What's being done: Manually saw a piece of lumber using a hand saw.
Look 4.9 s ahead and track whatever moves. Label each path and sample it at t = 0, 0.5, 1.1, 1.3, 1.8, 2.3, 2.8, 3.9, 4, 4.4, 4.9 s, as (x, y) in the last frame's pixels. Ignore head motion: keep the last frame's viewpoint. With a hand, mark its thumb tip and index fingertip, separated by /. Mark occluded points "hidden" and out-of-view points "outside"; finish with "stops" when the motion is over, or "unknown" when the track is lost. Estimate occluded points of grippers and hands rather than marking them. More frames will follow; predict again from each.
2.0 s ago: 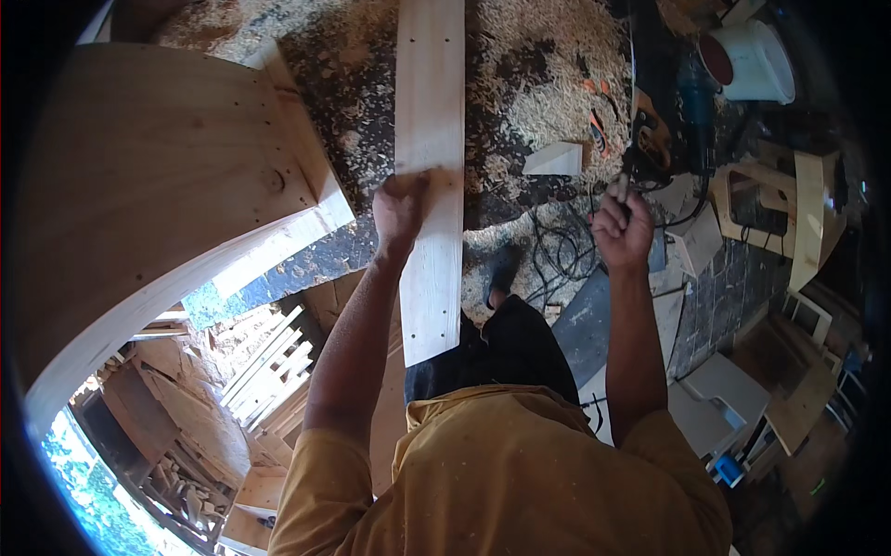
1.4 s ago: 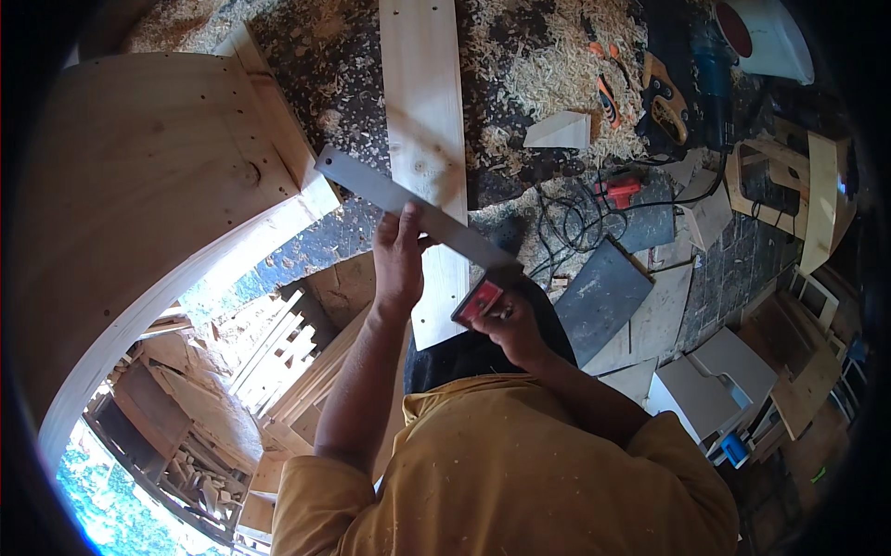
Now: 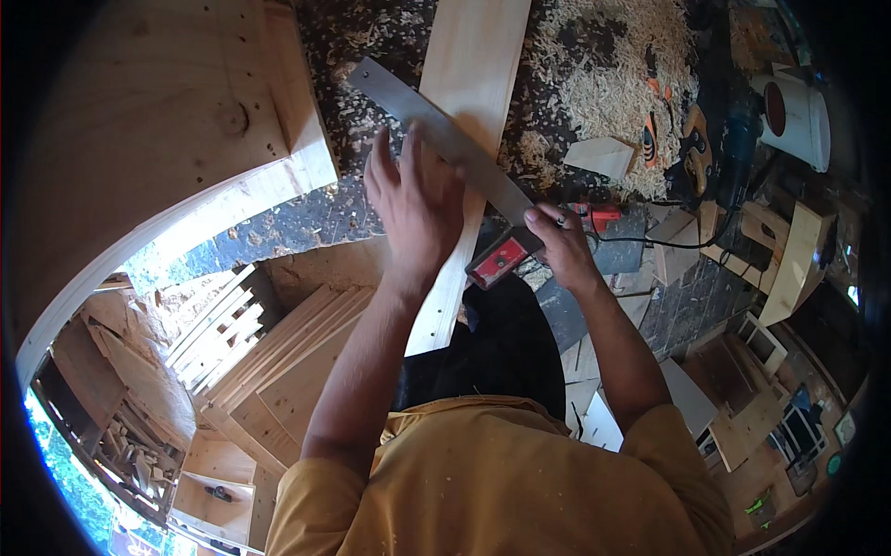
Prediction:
long pale wooden plank: (469, 83) (460, 84) (472, 67) (471, 63) (476, 63) (469, 72) (465, 83) (474, 72) stops
metal try square with red handle: (471, 160) (469, 158) (457, 148) (458, 146) (458, 142) (457, 146) (462, 150) (456, 143) stops
left hand: (455, 172)/(416, 126) (456, 151)/(414, 109) stops
right hand: (529, 209)/(528, 231) (540, 203)/(539, 222) (541, 204)/(549, 226) stops

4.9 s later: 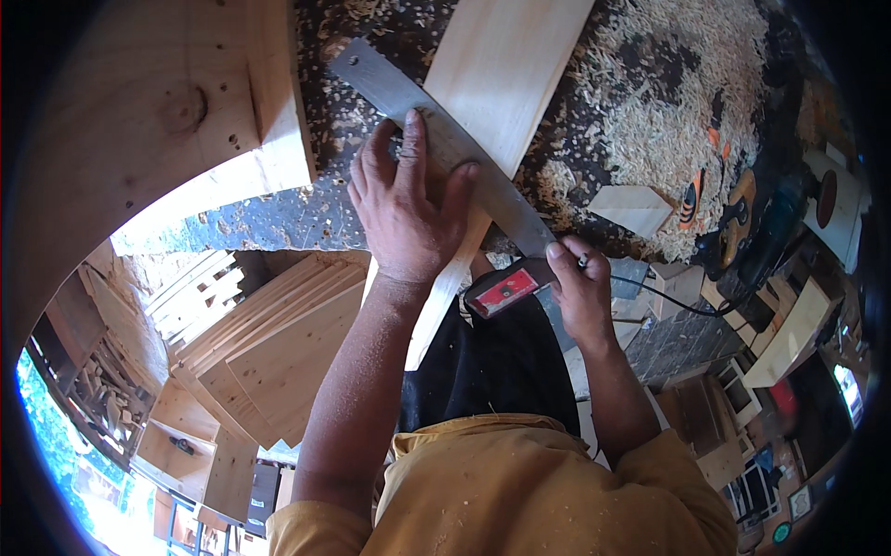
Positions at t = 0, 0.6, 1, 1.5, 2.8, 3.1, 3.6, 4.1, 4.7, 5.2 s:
long pale wooden plank: (498, 76) (487, 83) (490, 82) (513, 55) (499, 75) (480, 97) (465, 93) (450, 75) (465, 66) (485, 68)
metal try square with red handle: (465, 156) (473, 162) (475, 165) (464, 149) (469, 153) (667, 151) (743, 115) stops
marking pen: (582, 261) (596, 278) (621, 231) (489, 115) hidden (695, 200) (753, 145) (650, 291) (682, 180) hidden
left hand: (469, 171)/(414, 111) (466, 166)/(416, 111) (467, 168)/(413, 110) (473, 169)/(421, 111) (471, 166)/(419, 109) (394, 236)/(349, 211) (375, 270)/(383, 278) (375, 272)/(404, 288) (382, 262)/(408, 270) (391, 262)/(406, 277)
right hand: (551, 243)/(560, 274) (568, 261)/(558, 266) (593, 212)/(583, 202) (471, 115)/(462, 97) (539, 226)/(536, 195) (687, 201)/(690, 168) (750, 153)/(751, 139) (648, 296)/(646, 282) (680, 193)/(688, 172) (618, 210)/(623, 186)

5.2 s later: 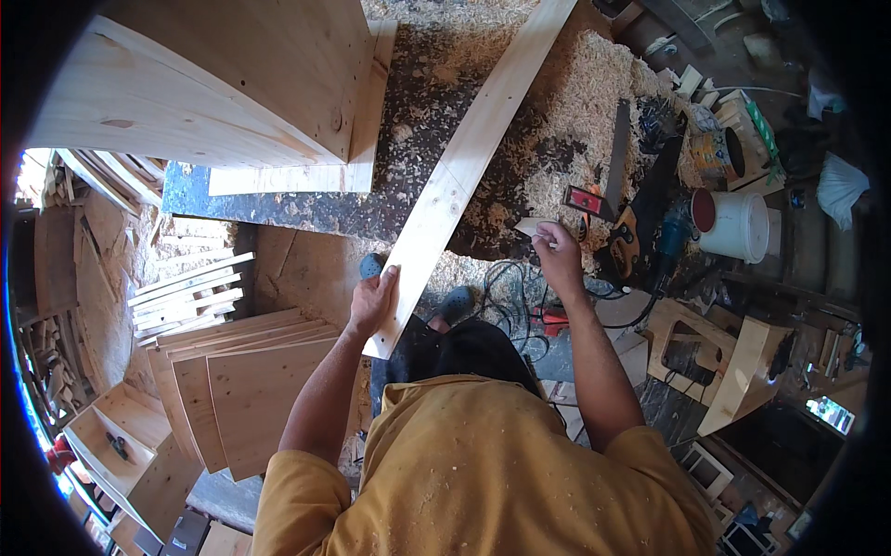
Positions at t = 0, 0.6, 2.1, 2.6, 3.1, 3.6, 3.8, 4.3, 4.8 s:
long pale wooden plank: (465, 160) (499, 183) (704, 333) (689, 334) (666, 304) (522, 179) (476, 160) (437, 144) (447, 153)
hand saw with orange and black handle: (653, 190) (653, 190) (653, 190) (653, 190) (653, 190) (653, 190) (644, 197) (644, 204) (678, 210)
left hand: (390, 268)/(394, 291) (456, 292)/(467, 313) (685, 310)/(689, 293) (647, 327)/(653, 318) (552, 317)/(570, 291) (448, 243)/(444, 223) (432, 209)/(426, 200) (411, 172)/(403, 168) (420, 181)/(416, 166)
right hand: (536, 238)/(539, 226) (479, 265)/(488, 256) (744, 413)/(759, 399) (750, 382)/(748, 359) (745, 310)/(739, 281) (637, 222)/(639, 213) (610, 253)/(625, 239) (596, 275)/(610, 252) (641, 278)/(649, 277)

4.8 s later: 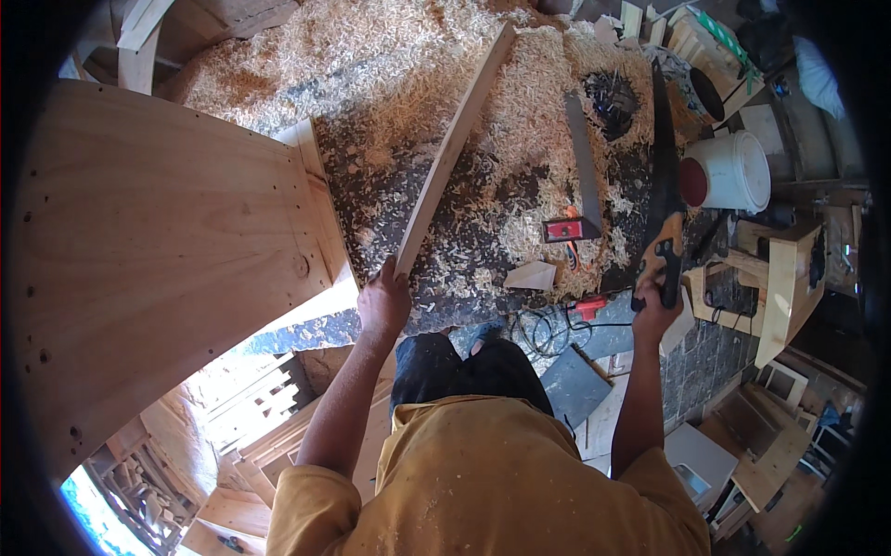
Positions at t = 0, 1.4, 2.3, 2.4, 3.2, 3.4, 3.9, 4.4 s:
long pale wooden plank: (415, 236) (242, 465) (346, 485) (344, 482) (399, 465) (414, 393) (391, 260) (433, 211)
hand saw with orange and black handle: (665, 188) (716, 177) (557, 296) (555, 295) (684, 243) (723, 264) (678, 247) (549, 272)
left hand: (401, 276)/(392, 260) (380, 480)/(374, 449) (381, 511)/(378, 475) (380, 508)/(380, 475) (352, 483)/(327, 466) (359, 426)/(342, 415) (363, 284)/(374, 293) (405, 240)/(400, 245)
right hand: (644, 284)/(652, 279) (712, 335)/(716, 314) (506, 443)/(510, 433) (503, 441)/(509, 432) (596, 440)/(602, 440) (641, 454)/(657, 460) (663, 440)/(699, 390) (594, 429)/(612, 372)

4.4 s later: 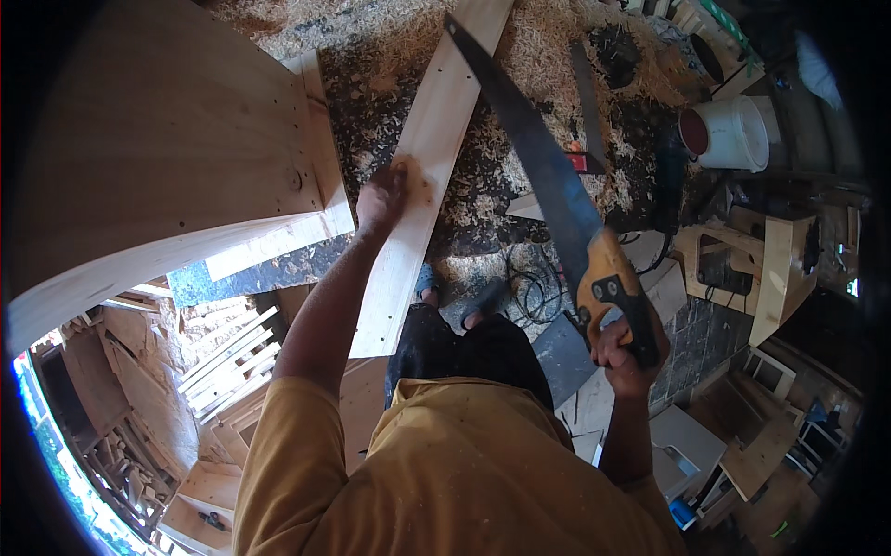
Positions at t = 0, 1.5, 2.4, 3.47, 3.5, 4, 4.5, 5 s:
long pale wooden plank: (432, 139) (444, 101) (418, 179) (424, 238) (424, 238) (425, 242) (448, 236) (451, 235)
hand saw with orange and black handle: (554, 188) (528, 256) (573, 235) (538, 317) (539, 315) (566, 321) (563, 330) (543, 315)
left hand: (401, 165)/(395, 175) (419, 221)/(381, 183) (420, 278)/(388, 238) (402, 302)/(418, 314) (405, 304)/(422, 318) (418, 305)/(432, 311) (439, 304)/(438, 307) (432, 282)/(432, 280)
right hand: (614, 351)/(627, 293) (555, 334)/(562, 284) (632, 368)/(633, 337) (638, 400)/(628, 366) (639, 400)/(628, 364) (664, 389)/(646, 341) (655, 374)/(641, 332) (645, 361)/(629, 315)

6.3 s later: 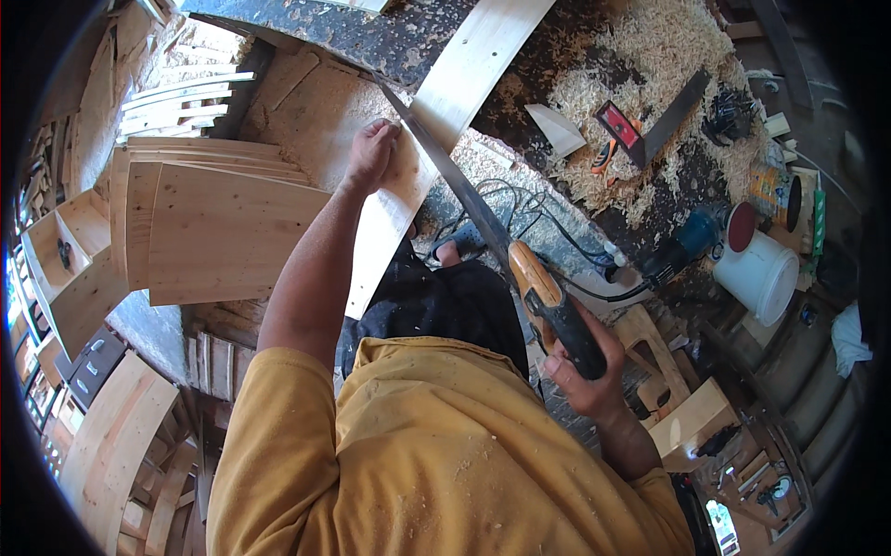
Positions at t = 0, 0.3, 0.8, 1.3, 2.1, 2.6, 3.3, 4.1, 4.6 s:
long pale wooden plank: (455, 86) (465, 89) (478, 92) (473, 95) (477, 97) (480, 95) (494, 73) (448, 74) (448, 74)
hand saw with orange and black handle: (483, 218) (477, 219) (477, 219) (468, 221) (479, 233) (485, 239) (543, 216) (509, 237) (532, 259)
left hand: (397, 125)/(398, 137) (402, 125)/(406, 135) (409, 126)/(412, 137) (409, 127)/(411, 139) (408, 128)/(412, 140) (407, 129)/(411, 140) (408, 126)/(407, 132) (385, 345)/(384, 340) (380, 363)/(376, 373)
right hand: (551, 362)/(562, 293) (543, 375)/(561, 302) (538, 379)/(558, 306) (529, 378)/(548, 307) (538, 390)/(556, 321) (541, 402)/(563, 331) (603, 422)/(612, 385) (510, 367)/(509, 364) (517, 386)/(525, 375)

